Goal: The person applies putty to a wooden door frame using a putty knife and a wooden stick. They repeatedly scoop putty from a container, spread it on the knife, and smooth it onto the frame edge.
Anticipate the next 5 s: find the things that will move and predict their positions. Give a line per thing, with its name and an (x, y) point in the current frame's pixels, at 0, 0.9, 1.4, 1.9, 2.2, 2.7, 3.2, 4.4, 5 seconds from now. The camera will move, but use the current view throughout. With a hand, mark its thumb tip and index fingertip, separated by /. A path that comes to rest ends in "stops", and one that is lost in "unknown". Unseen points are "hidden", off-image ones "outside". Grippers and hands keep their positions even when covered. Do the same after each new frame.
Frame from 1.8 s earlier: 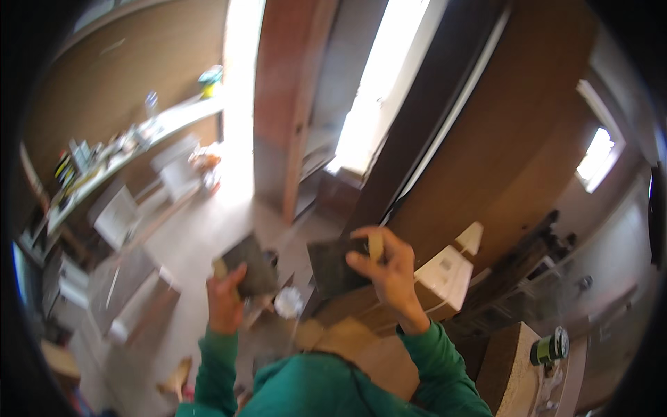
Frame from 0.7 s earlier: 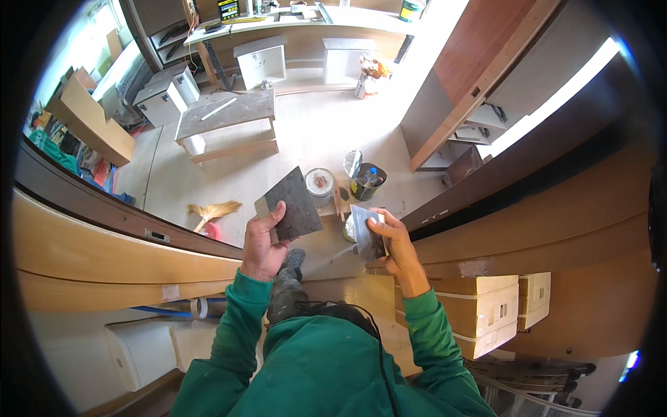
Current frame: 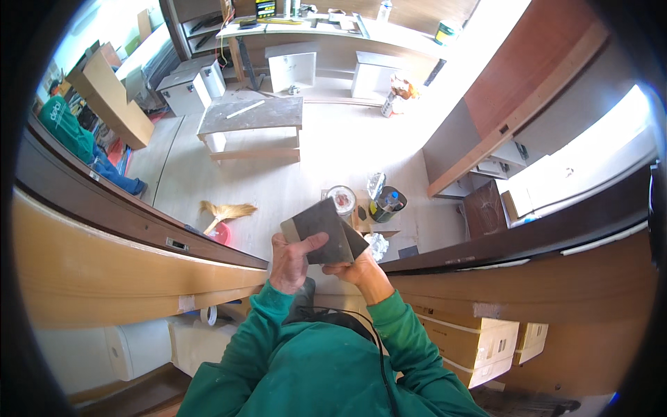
wide steel putty scraper: (318, 234) (258, 186) (238, 144) (202, 152) (186, 162) (246, 220) (315, 215) (273, 214) (247, 220)
wide steel putty scraper: (354, 242) (280, 127) (287, 155) (273, 165) (266, 222) (337, 236) (346, 231) (350, 221) (337, 211)
round metal can lid with red smear: (341, 199) (341, 199) (341, 199) (341, 199) (341, 199) (341, 199) (342, 198) (307, 196) (282, 199)
left hand: (326, 237)/(324, 223) (251, 181)/(245, 177) (235, 138)/(234, 142) (190, 145)/(193, 152) (176, 159)/(179, 159) (253, 201)/(253, 202) (329, 204)/(327, 201) (284, 199)/(283, 200) (257, 205)/(256, 206)
right hand: (336, 224)/(325, 230) (284, 115)/(292, 114) (288, 156)/(281, 149) (275, 160)/(277, 163) (270, 214)/(270, 221) (334, 236)/(339, 239) (351, 225)/(352, 230) (353, 219)/(354, 221) (335, 212)/(337, 215)

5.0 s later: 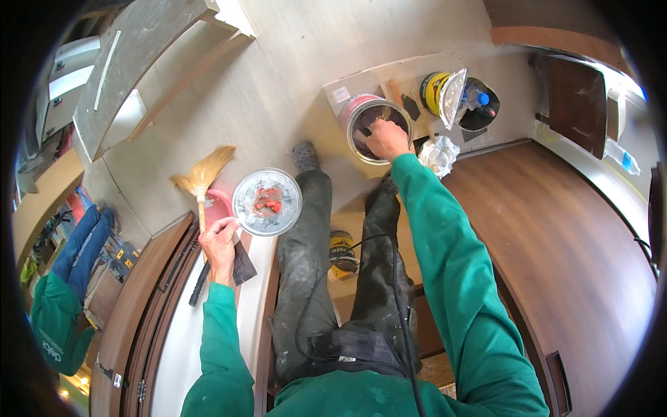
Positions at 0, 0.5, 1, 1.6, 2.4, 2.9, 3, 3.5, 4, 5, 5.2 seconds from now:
wide steel putty scraper: (243, 264) (267, 216) (301, 187) (323, 165) hidden hidden hidden hidden hidden hidden hidden
wide steel putty scraper: (369, 129) (403, 151) (416, 156) (468, 170) hidden hidden hidden hidden hidden hidden hidden
round metal can lid with red smear: (267, 202) (303, 154) (351, 139) (380, 137) stops
left hand: (235, 220)/(234, 218) (266, 168)/(265, 166) (310, 144)/(309, 144) (302, 122)/(307, 133) unknown
right hand: (367, 136)/(371, 134) (415, 161)/(410, 151) (427, 165)/(429, 160) (475, 184)/(476, 170) unknown

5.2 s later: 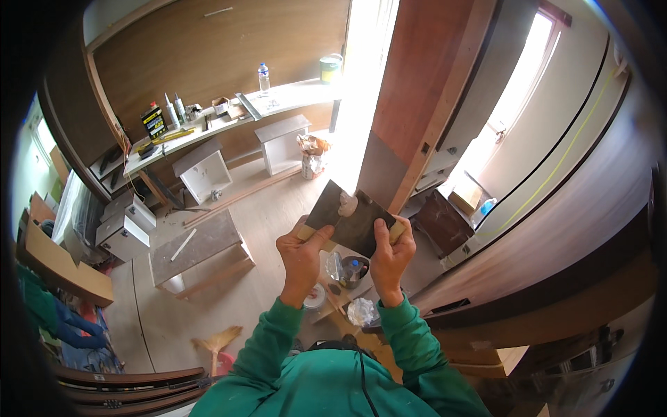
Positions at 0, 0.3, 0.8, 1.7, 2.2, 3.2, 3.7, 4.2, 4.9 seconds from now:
wide steel putty scraper: (325, 213) (337, 240) (324, 225) (367, 237) (345, 234) (297, 231) (280, 232) (301, 231) (311, 236)
wide steel putty scraper: (366, 225) (373, 219) (357, 232) (443, 296) (479, 327) (415, 334) (420, 356) (451, 366) (463, 350)
left hand: (328, 227)/(329, 222) (336, 240)/(337, 237) (311, 213)/(326, 211) (371, 241)/(378, 221) (336, 221)/(352, 219) (291, 214)/(300, 219) (275, 218)/(285, 222) (299, 212)/(306, 218) (308, 217)/(316, 223)
right hand: (380, 221)/(383, 220) (384, 211)/(387, 207) (366, 258)/(348, 237) (440, 304)/(446, 287) (482, 340)/(488, 319) (408, 336)/(410, 323) (424, 362)/(449, 348) (460, 367)/(462, 358) (470, 350)/(468, 346)

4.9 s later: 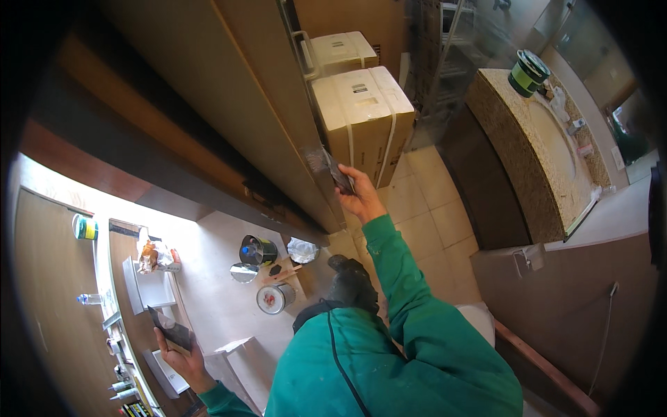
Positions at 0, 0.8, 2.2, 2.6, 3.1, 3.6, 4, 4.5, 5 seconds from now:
wide steel putty scraper: (172, 329) (182, 317) (296, 373) (290, 357) (287, 319) (287, 317) (289, 315) stops
wide steel putty scraper: (339, 173) (250, 260) (275, 297) (277, 296) (286, 290) (289, 294) (291, 293) (282, 299) (278, 289)
left hand: (155, 329)/(161, 323) (161, 327)/(166, 315) (288, 386)/(291, 380) (283, 366)/(286, 364) (282, 323)/(286, 322) (280, 318)/(285, 317) (282, 317)/(287, 317) stops
right hand: (341, 165)/(338, 165) (256, 243)/(257, 248) (281, 304)/(282, 302) (279, 295)/(276, 295) (283, 289)/(283, 287) (284, 292)/(285, 286) (286, 293)/(288, 286) (281, 297)/(278, 293) (280, 286)/(278, 288)

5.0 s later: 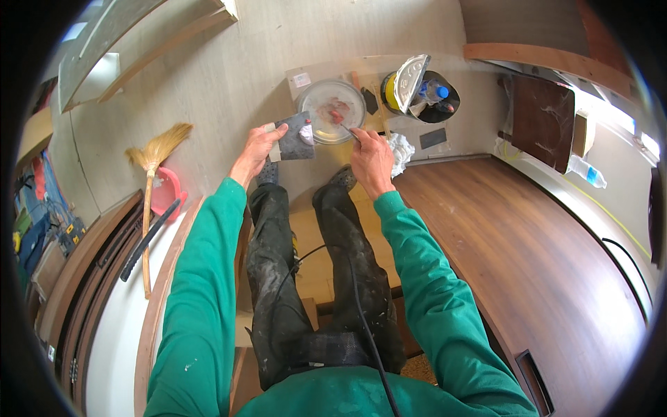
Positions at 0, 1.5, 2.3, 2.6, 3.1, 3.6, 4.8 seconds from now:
wide steel putty scraper: (292, 138) (154, 226) hidden hidden hidden hidden hidden
wide steel putty scraper: (352, 133) outside hidden hidden hidden hidden hidden
left hand: (286, 125)/(290, 127) (89, 242)/(118, 191) unknown

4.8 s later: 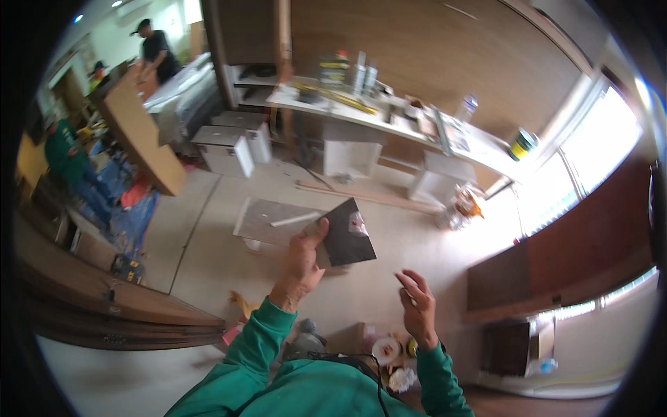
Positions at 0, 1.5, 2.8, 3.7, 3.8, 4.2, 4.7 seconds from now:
wide steel putty scraper: (344, 235) (242, 215) (247, 212) (238, 208) stops
wide steel putty scraper: (402, 281) (290, 180) (269, 194) (261, 177) (256, 196) (256, 185) (257, 185)
left hand: (321, 223)/(332, 222) (241, 228)/(238, 225) (256, 222)/(246, 221) (245, 217)/(235, 219) (244, 218)/(234, 221) (239, 216)/(237, 218) (239, 216)/(236, 216)
right hand: (403, 291)/(397, 275) (314, 183)/(289, 174) (288, 194)/(263, 183) (277, 190)/(252, 178) (277, 194)/(250, 183) stops

